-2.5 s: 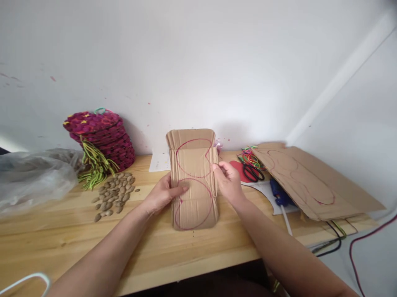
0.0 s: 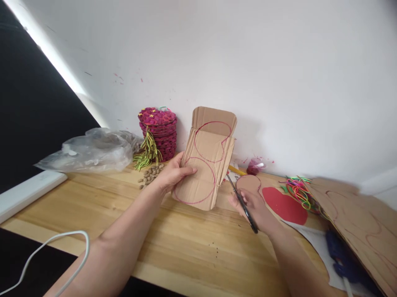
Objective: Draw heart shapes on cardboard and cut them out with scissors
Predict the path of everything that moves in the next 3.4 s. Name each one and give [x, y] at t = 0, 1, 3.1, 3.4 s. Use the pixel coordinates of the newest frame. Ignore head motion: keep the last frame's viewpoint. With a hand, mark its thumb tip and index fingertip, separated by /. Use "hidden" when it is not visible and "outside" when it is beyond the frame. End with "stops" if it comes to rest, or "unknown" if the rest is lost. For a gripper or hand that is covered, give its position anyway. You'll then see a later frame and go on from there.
cardboard piece with red heart outline: [212, 140] [222, 149] [226, 163] [225, 163]
cardboard piece with rounded red outline: [195, 182] [191, 188] [191, 213] [191, 213]
black-handled scissors: [242, 203] [238, 210] hidden [233, 215]
left hand: [199, 171]/[196, 156] [197, 177]/[198, 161] [202, 194]/[209, 177] [201, 193]/[207, 178]
right hand: [226, 197]/[242, 204] [222, 205]/[236, 216] unknown

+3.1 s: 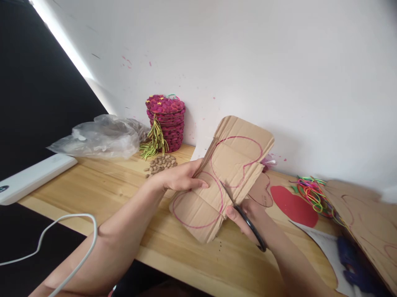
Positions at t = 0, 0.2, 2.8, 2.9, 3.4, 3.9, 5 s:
cardboard piece with red heart outline: [238, 158] [236, 158] [224, 147] [231, 153] [243, 165] [252, 171] [246, 167]
cardboard piece with rounded red outline: [197, 206] [198, 206] [188, 183] [190, 187] [195, 196] [200, 210] [198, 215]
left hand: [209, 188]/[218, 171] [209, 187]/[216, 172] [200, 164]/[203, 138] [203, 170]/[209, 143] [210, 182]/[219, 152] [216, 193]/[232, 166] [215, 191]/[225, 159]

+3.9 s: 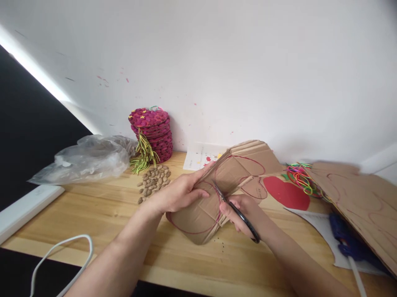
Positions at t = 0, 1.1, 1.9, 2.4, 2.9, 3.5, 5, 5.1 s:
cardboard piece with red heart outline: [239, 168] [234, 166] [242, 175] [245, 176] [235, 176] [227, 180] [227, 180] [241, 191]
cardboard piece with rounded red outline: [196, 215] [190, 226] [189, 239] [192, 245] [183, 272] [193, 234] [198, 261] [198, 259]
black-handled scissors: [236, 211] [234, 210] [234, 212] [234, 212] [231, 213] hidden [231, 196] [236, 194]
left hand: [209, 196]/[220, 167] [207, 194]/[213, 161] [211, 204]/[222, 169] [215, 210]/[224, 180] [216, 227]/[220, 219] [208, 203]/[217, 185] [215, 231]/[229, 209] [213, 229]/[225, 212]
right hand: [215, 204]/[235, 217] [216, 207]/[229, 219] [214, 213]/[229, 219] [216, 212]/[232, 220] [215, 211]/[223, 219] unknown

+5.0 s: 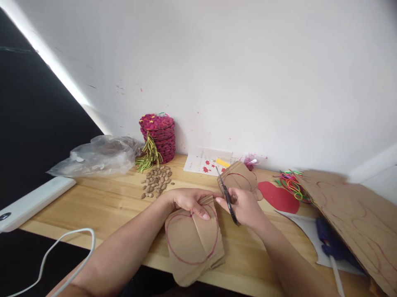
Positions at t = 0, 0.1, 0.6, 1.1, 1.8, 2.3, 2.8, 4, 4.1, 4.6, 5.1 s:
cardboard piece with red heart outline: [238, 181] [234, 190] [230, 195] [230, 195] [230, 196] [230, 195] [231, 196] [219, 175] [221, 177] [224, 179] [225, 181]
cardboard piece with rounded red outline: [194, 239] [193, 237] [177, 205] [141, 200] [106, 195] [105, 207] hidden [107, 188] stops
black-handled scissors: [226, 196] [230, 193] [239, 183] [239, 182] [239, 182] [238, 183] [243, 180] [257, 175] stops
left hand: [209, 223]/[224, 207] [208, 222]/[220, 209] [190, 183]/[192, 170] unknown
right hand: [219, 199]/[230, 205] [220, 194]/[231, 201] [230, 182]/[239, 190] [230, 183]/[239, 189] [229, 183]/[240, 190] [228, 185]/[238, 191] [234, 179]/[243, 186] [246, 171]/[245, 177] [241, 174]/[241, 179] [241, 176]/[242, 180] [241, 177]/[245, 181]

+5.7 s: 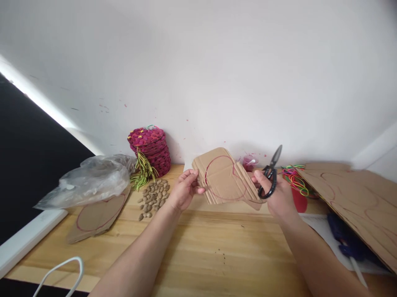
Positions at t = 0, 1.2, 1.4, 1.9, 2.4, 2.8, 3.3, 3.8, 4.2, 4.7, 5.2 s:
cardboard piece with red heart outline: [224, 177] [231, 168] [231, 168] [232, 170] [219, 177] [216, 175] [190, 163] [202, 171] [213, 170] [215, 206] [215, 239]
black-handled scissors: [270, 173] [258, 190] [257, 191] [255, 196] [240, 205] [240, 205] [231, 204] [234, 205] [244, 194] hidden hidden
left hand: [201, 170]/[197, 176] [205, 173]/[207, 171] [210, 179]/[209, 174] [210, 180]/[207, 173] [220, 186]/[221, 186] [222, 188]/[221, 188] [195, 171]/[193, 169] [210, 181]/[203, 174] [190, 167]/[192, 163] [205, 175]/[203, 179] [217, 198]/[212, 203]
right hand: [255, 171]/[256, 175] [239, 182]/[247, 188] [238, 182]/[244, 184] [235, 185]/[238, 186] [223, 196]/[226, 196] [223, 195]/[225, 197] [221, 201]/[227, 211] [225, 198]/[225, 211] [237, 188]/[236, 199] unknown

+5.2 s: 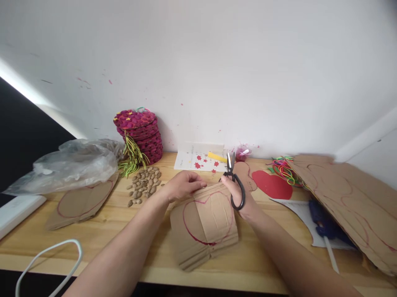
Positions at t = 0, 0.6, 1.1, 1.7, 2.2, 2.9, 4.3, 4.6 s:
cardboard piece with red heart outline: [205, 223] [213, 215] [203, 168] [196, 157] [197, 160] [194, 161] [203, 162] [203, 161]
black-handled scissors: hidden [244, 175] [241, 173] [226, 192] [227, 193] [227, 194] [234, 187] hidden
left hand: [210, 184]/[203, 190] [213, 186]/[201, 197] [185, 153]/[181, 167] [173, 150]/[173, 164] [175, 150]/[174, 163] [175, 149]/[171, 163] [181, 155]/[180, 168] [183, 155]/[184, 167]

